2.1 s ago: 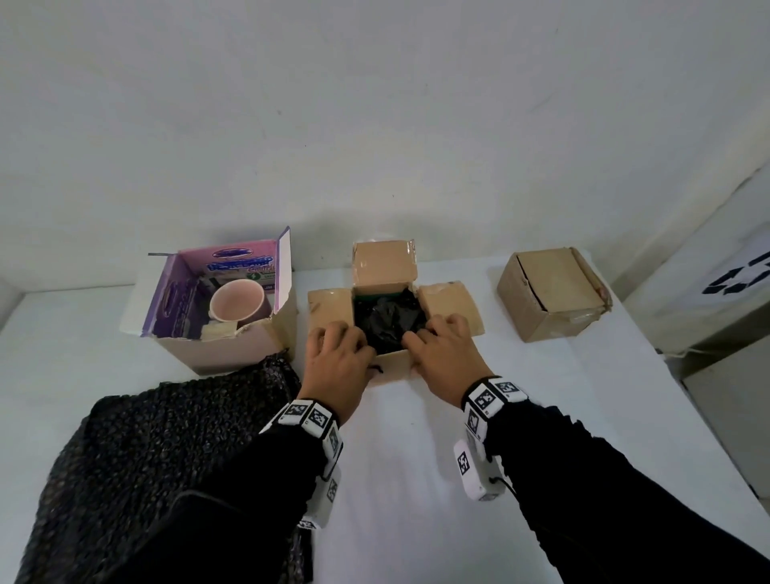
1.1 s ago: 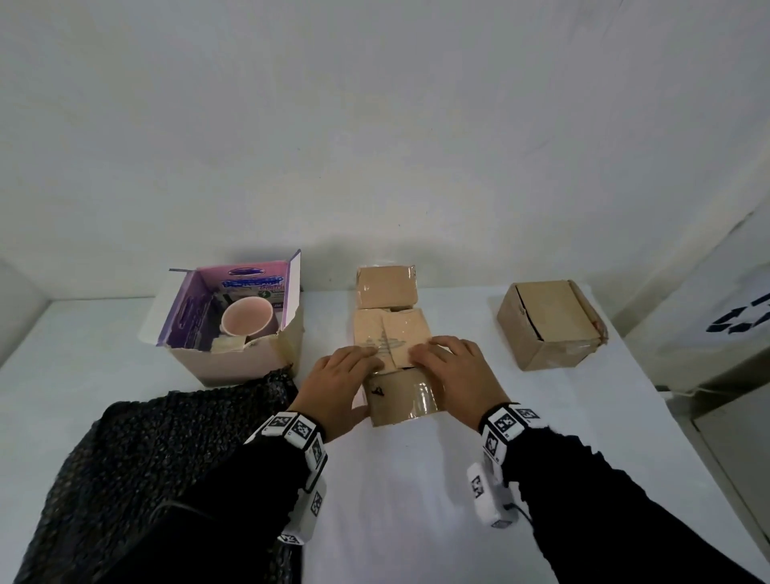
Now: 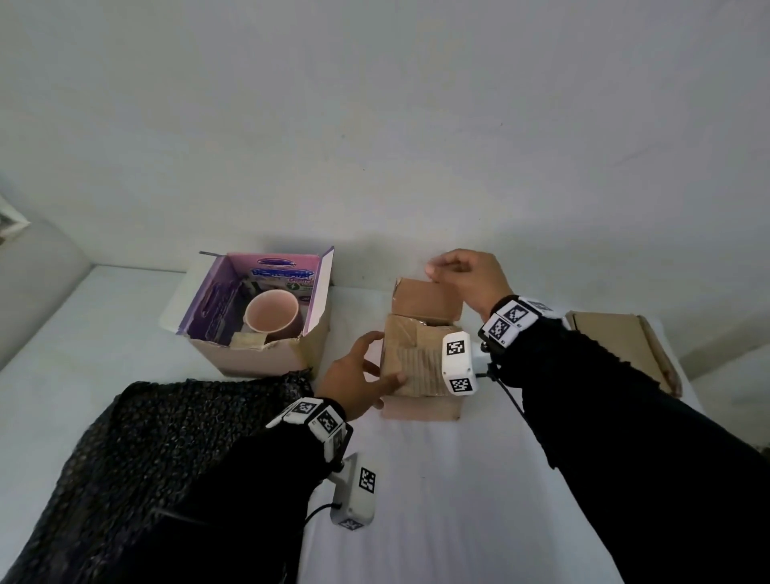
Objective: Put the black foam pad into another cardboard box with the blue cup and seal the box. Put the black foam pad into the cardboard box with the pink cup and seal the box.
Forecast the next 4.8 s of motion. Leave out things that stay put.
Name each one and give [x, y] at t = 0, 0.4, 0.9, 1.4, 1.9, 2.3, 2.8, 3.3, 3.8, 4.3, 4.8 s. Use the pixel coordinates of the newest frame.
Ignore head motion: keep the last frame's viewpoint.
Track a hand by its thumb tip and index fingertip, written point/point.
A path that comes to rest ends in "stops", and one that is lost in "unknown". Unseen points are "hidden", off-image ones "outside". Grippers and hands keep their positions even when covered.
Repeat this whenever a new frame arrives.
small brown cardboard box: [421, 364] [423, 365] [428, 365] [423, 366] [436, 365] [452, 357] [468, 355] stops
black foam pad: [156, 464] [156, 464] [156, 464] [156, 464] [156, 464] [156, 464] [156, 464] [171, 506] [175, 468] [167, 478] [163, 412]
left hand: [407, 375]/[387, 336] [401, 366]/[388, 358] [389, 369]/[375, 334] [409, 389]/[404, 368] [419, 383]/[398, 354] [423, 377]/[415, 359] [244, 481]/[235, 469] [171, 542]/[134, 485] [178, 478]/[163, 452] [137, 422]/[131, 410] [161, 384]/[166, 368]
right hand: [427, 273]/[432, 269] [420, 355]/[421, 353] [434, 418]/[429, 396] [434, 366]/[457, 351] [445, 407]/[445, 383] [476, 396]/[472, 381] [307, 493]/[304, 472] [220, 516]/[229, 461] [211, 452]/[221, 420] [256, 389]/[264, 391] [230, 349]/[196, 312]

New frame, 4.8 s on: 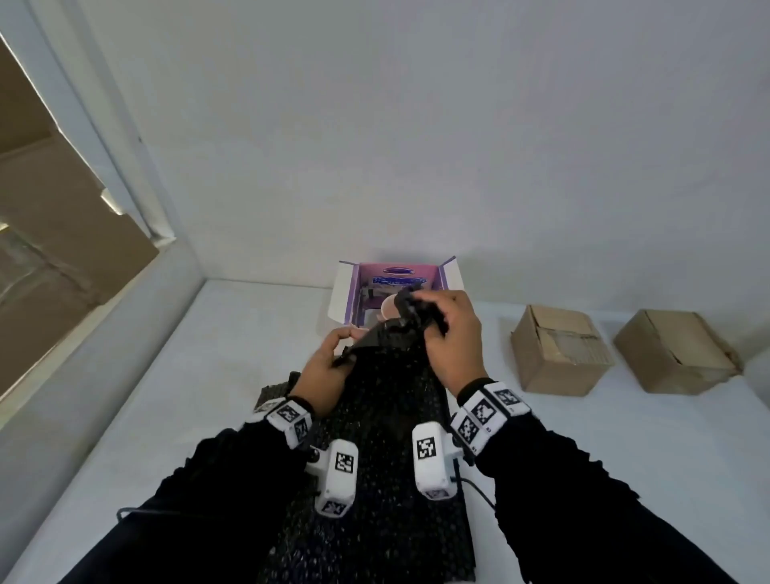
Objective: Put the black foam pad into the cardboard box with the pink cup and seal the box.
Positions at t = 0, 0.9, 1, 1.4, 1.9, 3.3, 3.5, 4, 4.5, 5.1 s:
black foam pad: [387, 373] [391, 261] [389, 259] [386, 276] [386, 278] [375, 297] stops
black foam pad: hidden [374, 416] [374, 416] [374, 416] [374, 416] [365, 435] [383, 403] [390, 395] [408, 316] [413, 262]
left hand: [357, 360]/[366, 344] [369, 273]/[385, 250] [368, 268]/[380, 257] [386, 309]/[372, 299] [372, 289]/[376, 286] [369, 431]/[323, 375] [379, 425]/[355, 390] [382, 362]/[364, 327] [380, 309]/[384, 298] [385, 269]/[398, 260]
right hand: [431, 324]/[414, 293] [418, 270]/[410, 247] [421, 271]/[408, 251] [399, 291]/[396, 284] [406, 286]/[399, 283] [392, 389]/[401, 389] [400, 361]/[413, 359] [412, 339]/[423, 341] [429, 311]/[432, 303] [426, 270]/[428, 266]

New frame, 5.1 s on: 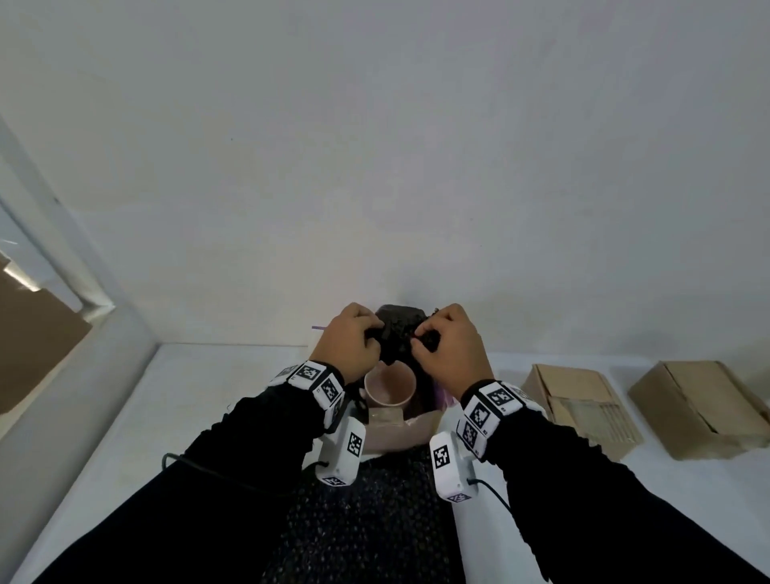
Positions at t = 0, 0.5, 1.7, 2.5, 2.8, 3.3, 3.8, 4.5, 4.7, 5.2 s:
black foam pad: [399, 331] [391, 349] [388, 351] [401, 362] [401, 362] [401, 362] [401, 362] [401, 362] [401, 362] hidden
black foam pad: [373, 524] [373, 524] [373, 524] [373, 524] [352, 578] [365, 559] [375, 510] [384, 455] [389, 425] [387, 381]
left hand: [367, 342]/[382, 327] [372, 368]/[379, 352] [368, 372]/[379, 358] [335, 471]/[347, 463] [325, 547]/[331, 505] [348, 497]/[351, 467] [363, 512]/[356, 445] [365, 486]/[356, 436] [351, 464]/[348, 456] [331, 412]/[335, 417]
right hand: [415, 341]/[417, 336] [414, 365]/[415, 367] [410, 361]/[407, 355] [381, 509]/[386, 495] [384, 574]/[397, 561] [383, 484]/[380, 478] [444, 433]/[428, 428] [420, 445]/[406, 458] [425, 432]/[410, 434] [443, 415]/[443, 414]

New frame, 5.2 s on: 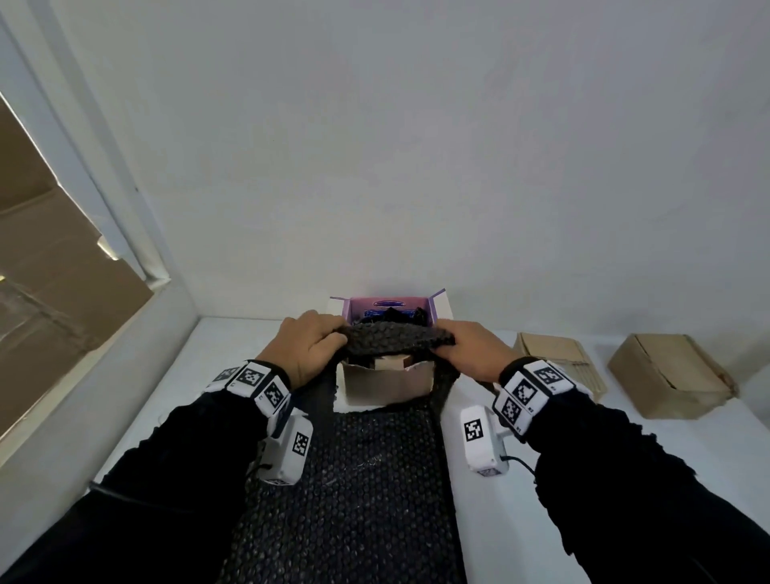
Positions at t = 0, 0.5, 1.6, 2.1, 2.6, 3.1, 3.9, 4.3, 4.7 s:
black foam pad: [391, 341] [391, 304] [378, 338] [363, 341] [348, 333] [334, 328] [348, 324] [368, 333] [388, 342]
left hand: [345, 332]/[348, 342] [356, 311]/[368, 307] [396, 371]/[377, 364] [394, 368]/[379, 376] [385, 364]/[382, 364] [395, 364]/[378, 376] [348, 328]/[340, 315] [359, 347]/[370, 338] [368, 356]/[380, 321]
right hand: [432, 349]/[432, 348] [431, 296]/[428, 286] [412, 338]/[411, 334] [416, 357]/[406, 371] [419, 342]/[433, 308] [416, 344]/[416, 335] [431, 351]/[426, 345] [410, 347]/[394, 314] [404, 356]/[390, 335]

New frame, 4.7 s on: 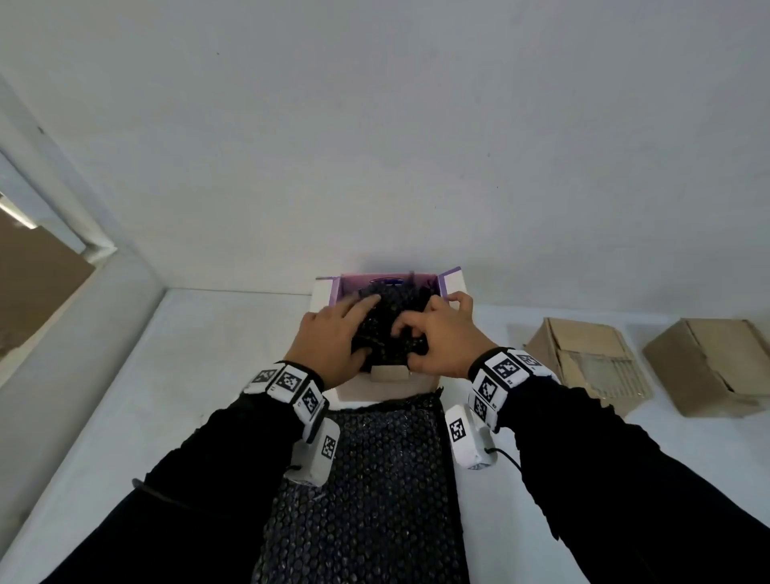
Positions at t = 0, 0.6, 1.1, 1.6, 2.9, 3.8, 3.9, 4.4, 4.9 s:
black foam pad: [387, 325] [390, 355] [392, 350] [399, 360] [406, 362] [420, 349] [420, 349] hidden hidden
black foam pad: [373, 494] [373, 494] [373, 494] [373, 494] [373, 494] [373, 494] [356, 523] [371, 476] [397, 409]
left hand: [363, 353]/[378, 308] [371, 363]/[378, 357] [367, 355]/[386, 343] [395, 375]/[386, 373] [371, 396]/[381, 381] [362, 536]/[360, 476] [361, 541]/[360, 477] [355, 490]/[329, 397] [333, 394]/[341, 379]
right hand: [407, 355]/[389, 328] [418, 355]/[398, 348] [416, 350]/[415, 313] [430, 347]/[429, 320] [406, 379]/[428, 352] [411, 476]/[440, 432] [413, 474]/[437, 441] [407, 410]/[391, 371] [460, 367]/[427, 338]

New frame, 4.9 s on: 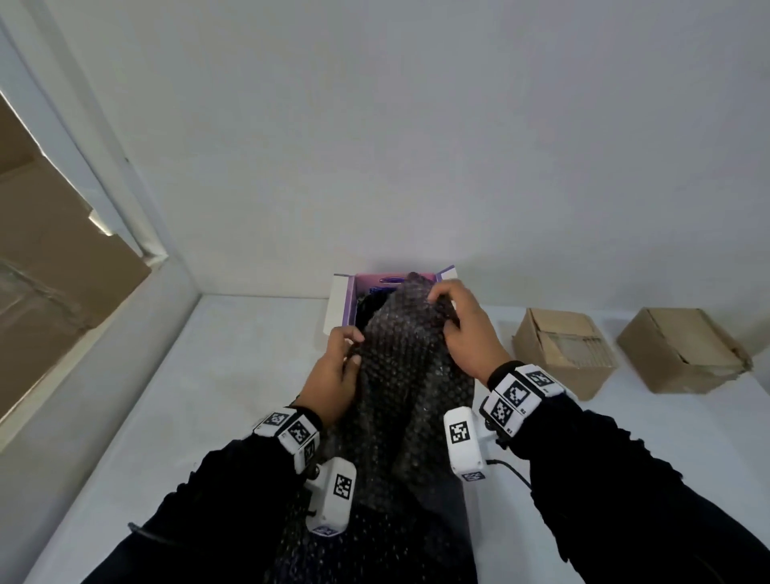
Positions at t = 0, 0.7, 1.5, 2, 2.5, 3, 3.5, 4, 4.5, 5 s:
black foam pad: [403, 385] [392, 391] [388, 322] [384, 293] [375, 289] [366, 321] [370, 334] [370, 332] [365, 345] [365, 350]
left hand: [354, 355]/[360, 341] [356, 345]/[357, 334] [357, 324]/[351, 318] [361, 295]/[350, 276] [376, 278]/[354, 279] [362, 320]/[355, 324] [363, 329]/[356, 319] [362, 332]/[365, 315] [372, 341]/[363, 350] [335, 342]/[360, 325]
right hand: [453, 329]/[427, 303] [416, 337]/[412, 326] [432, 303]/[411, 292] [404, 303]/[408, 290] [391, 260]/[388, 274] [386, 291]/[379, 287] [384, 297]/[370, 299] [388, 308]/[378, 305] [392, 331]/[368, 325] [391, 343]/[368, 333]

